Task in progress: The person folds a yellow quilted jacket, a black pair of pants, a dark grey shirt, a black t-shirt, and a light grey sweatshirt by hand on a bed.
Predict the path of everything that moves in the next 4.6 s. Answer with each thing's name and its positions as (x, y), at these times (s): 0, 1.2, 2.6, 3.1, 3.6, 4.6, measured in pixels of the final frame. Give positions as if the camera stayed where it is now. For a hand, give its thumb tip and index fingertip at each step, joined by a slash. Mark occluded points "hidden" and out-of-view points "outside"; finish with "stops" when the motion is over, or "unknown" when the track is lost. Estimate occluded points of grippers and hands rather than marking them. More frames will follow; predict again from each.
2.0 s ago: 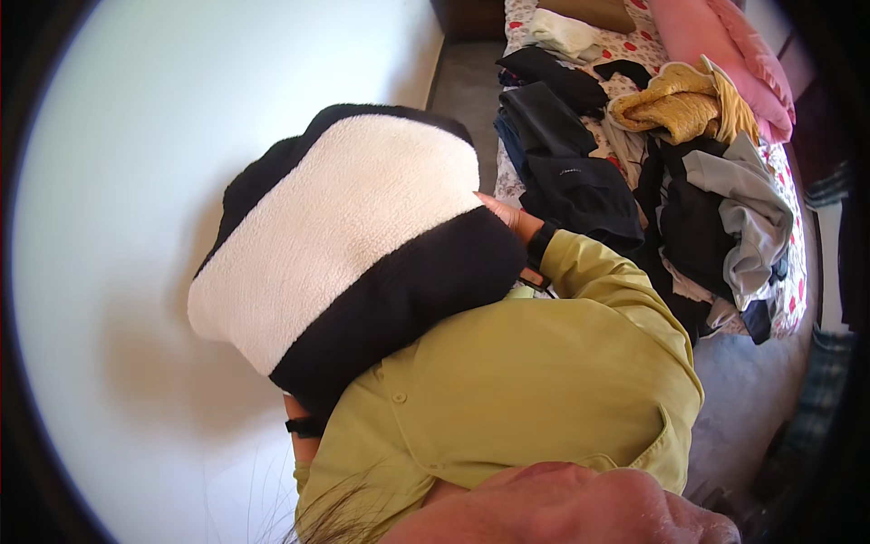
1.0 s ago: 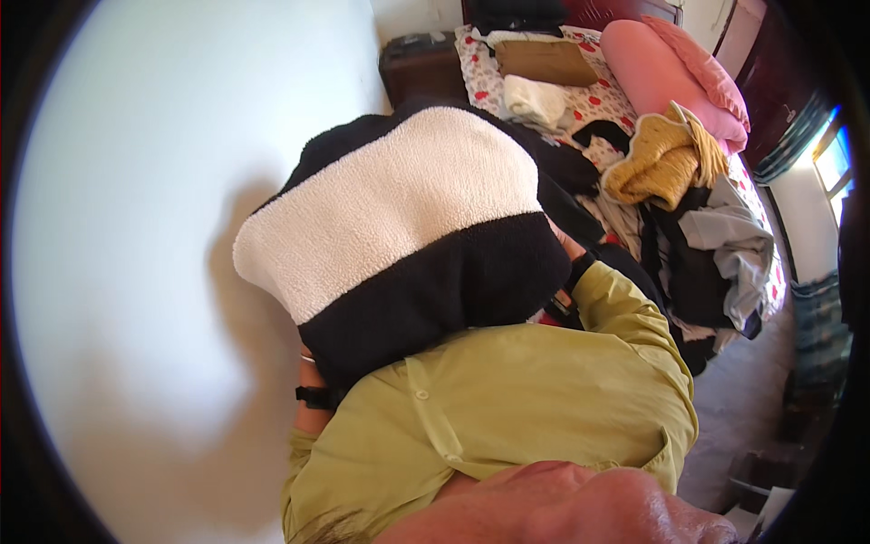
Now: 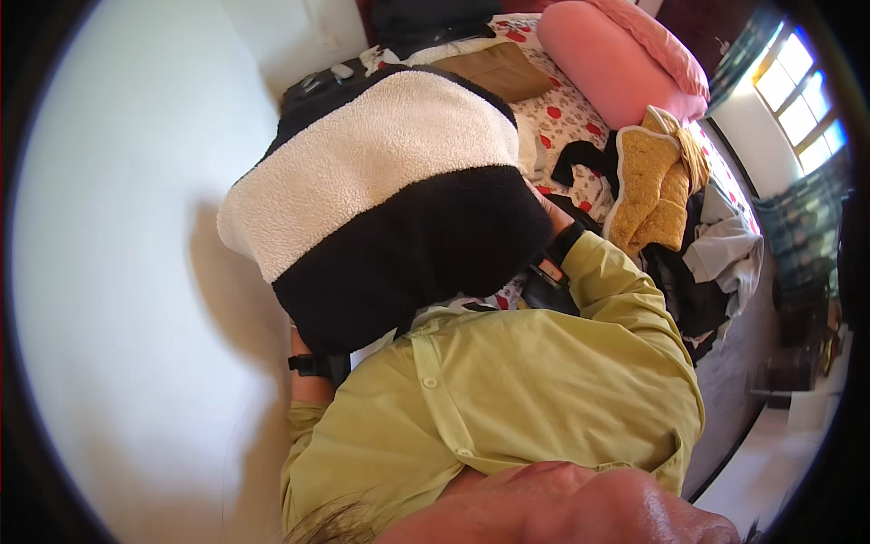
black and cream striped fleece: (394, 207) (471, 118) (494, 61) stops
yellow quilted jacket: (652, 184) (652, 184) (652, 184) (652, 184) (658, 211) (633, 145)
right hand: (511, 180)/(488, 189) (560, 146)/(540, 144) (472, 81)/(484, 66) (543, 166)/(548, 172) (608, 261)/(619, 289) (583, 157)/(585, 152)

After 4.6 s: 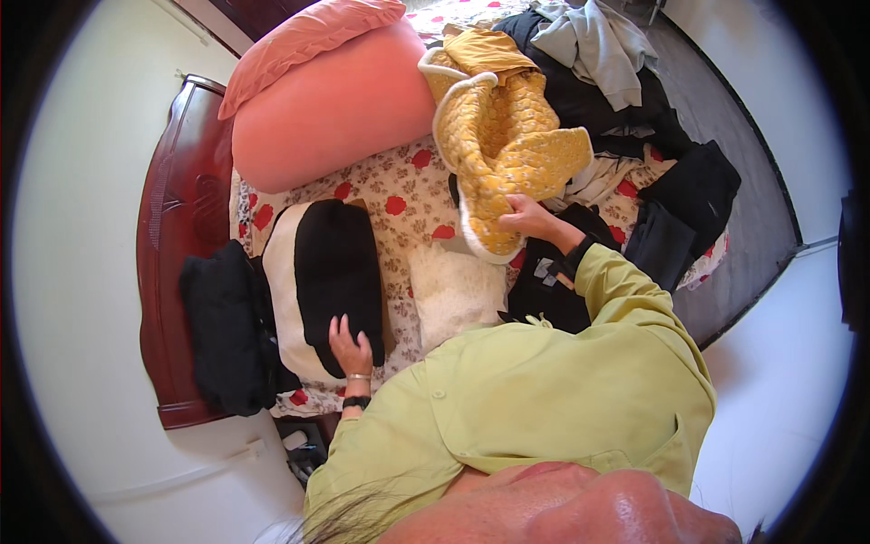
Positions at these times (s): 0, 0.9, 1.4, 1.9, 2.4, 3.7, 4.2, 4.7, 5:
yellow quilted jacket: (500, 150) (421, 208) (427, 209) (434, 204) (437, 206) (435, 195) (417, 200) (298, 216) (384, 278)
folded plain yellow garment: (485, 50) (485, 50) (475, 94) (468, 91) (508, 69) (652, 256) (634, 333) stops
left hand: (362, 336)/(345, 318) (395, 290)/(390, 276) (407, 312)/(410, 309) (405, 312)/(411, 312) (399, 304)/(405, 307) (384, 288)/(381, 276) (327, 299)/(338, 282) (138, 357)/(135, 307) (265, 272)/(266, 252)
right hand: (501, 224)/(489, 216) (470, 193)/(468, 199) (520, 95)/(521, 105) (483, 96)/(479, 102) (513, 66)/(502, 65) (654, 284)/(661, 290) (478, 219)/(486, 184) (390, 72)/(369, 35) (398, 251)/(393, 251)

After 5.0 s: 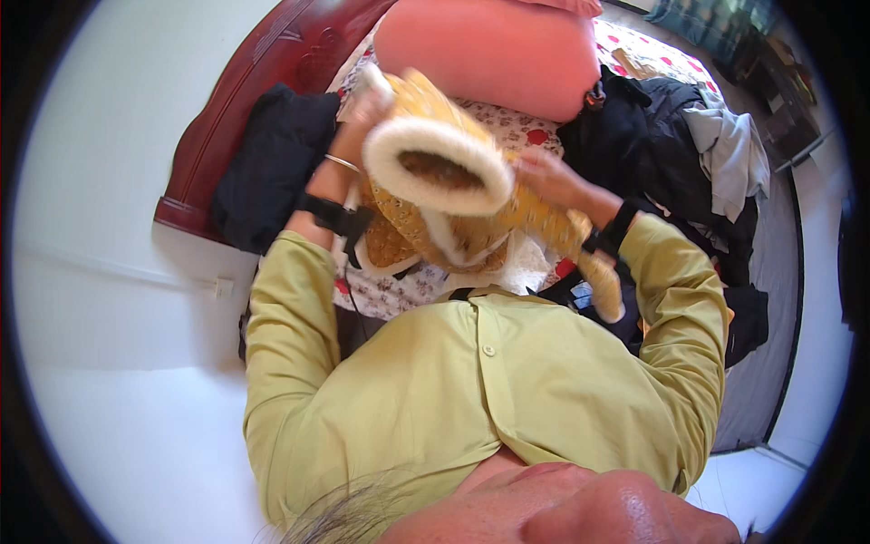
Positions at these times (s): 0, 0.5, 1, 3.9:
yellow quilted jacket: (469, 190) (481, 228) (489, 225) (455, 164)
left hand: (389, 98)/(398, 89) (434, 166)/(461, 169) (430, 205)/(438, 200) outside
right hand: (513, 164)/(504, 165) (485, 232)/(490, 232) (500, 291)/(496, 258) (710, 206)/(775, 137)

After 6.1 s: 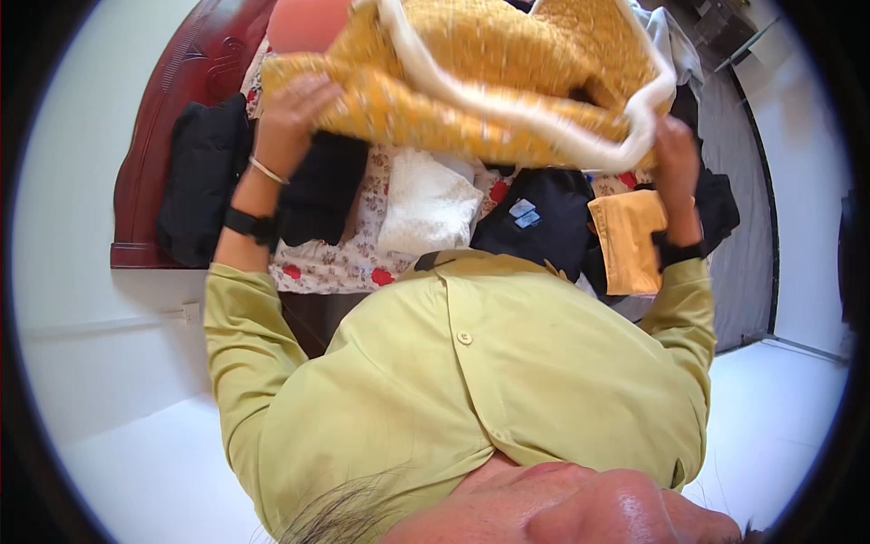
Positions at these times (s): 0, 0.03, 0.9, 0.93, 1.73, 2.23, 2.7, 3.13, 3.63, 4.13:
yellow quilted jacket: (496, 75) (496, 92) (471, 195) (469, 197) (441, 201) (434, 205) (418, 189) (438, 200) (453, 212) (449, 205)
left hand: (313, 96)/(333, 75) (326, 123)/(346, 106) (421, 251)/(425, 247) (426, 256)/(428, 254) (423, 282)/(420, 272) (412, 270)/(412, 262) (393, 260)/(394, 250) (385, 271)/(366, 263) (370, 291)/(366, 287) (400, 278)/(396, 256)
right hand: (670, 135)/(663, 109) (648, 157)/(641, 134) (560, 213)/(571, 232) (563, 214)/(572, 232) (476, 257)/(470, 252) (424, 193)/(435, 191) (440, 204)/(436, 192) (448, 234)/(446, 231) (495, 270)/(495, 258) (475, 270)/(456, 261)

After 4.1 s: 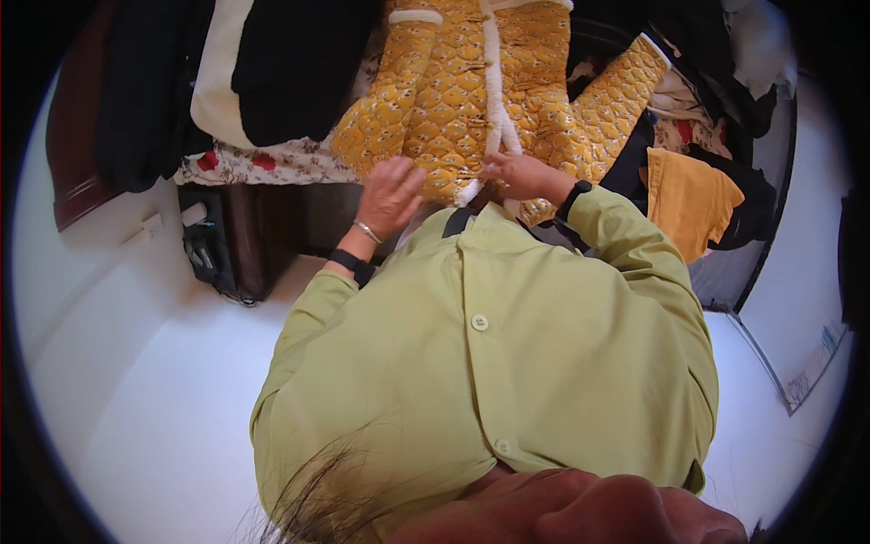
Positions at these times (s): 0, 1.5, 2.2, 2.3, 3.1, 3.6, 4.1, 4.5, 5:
yellow quilted jacket: (483, 98) (491, 115) (479, 103) (478, 102) (465, 103) (473, 114) (476, 113) (475, 114) (482, 96)
left hand: (412, 191)/(411, 166) (498, 233)/(497, 239) (403, 89)/(390, 80) (404, 89)/(372, 76) (206, 163)/(233, 122) (512, 137)/(519, 130) (370, 158)/(354, 136) (411, 189)/(409, 170) (350, 98)/(368, 82)
right hand: (504, 186)/(482, 171) (649, 124)/(658, 111) (509, 175)/(486, 156) (497, 173)/(473, 153) (475, 150)/(469, 121) (574, 129)/(559, 118) (579, 161)/(602, 144) (566, 167)/(565, 168) (628, 57)/(608, 61)

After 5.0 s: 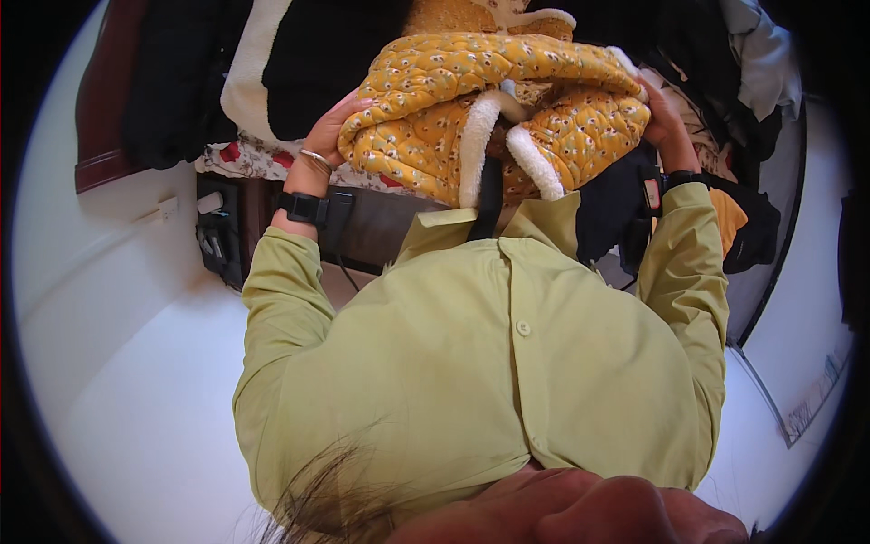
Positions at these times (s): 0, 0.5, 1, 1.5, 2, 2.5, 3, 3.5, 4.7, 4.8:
yellow quilted jacket: (492, 109) (493, 84) (492, 139) (493, 134) (495, 129) (493, 132) (495, 114) (486, 107) (246, 14) (264, 20)
left hand: (372, 100)/(389, 89) (358, 62)/(377, 46) (384, 229)/(399, 210) (398, 224)/(408, 203) (395, 180)/(397, 163) (380, 150)/(384, 145) (391, 81)/(389, 93) (396, 95)/(413, 105) (167, 127)/(172, 97) (221, 120)/(229, 103)
right hand: (631, 77)/(613, 82) (634, 62)/(620, 64) (612, 213)/(621, 190) (596, 253)/(584, 218) (616, 201)/(611, 183) (620, 156)/(600, 129) (605, 102)/(613, 104) (585, 121)/(569, 130) unknown

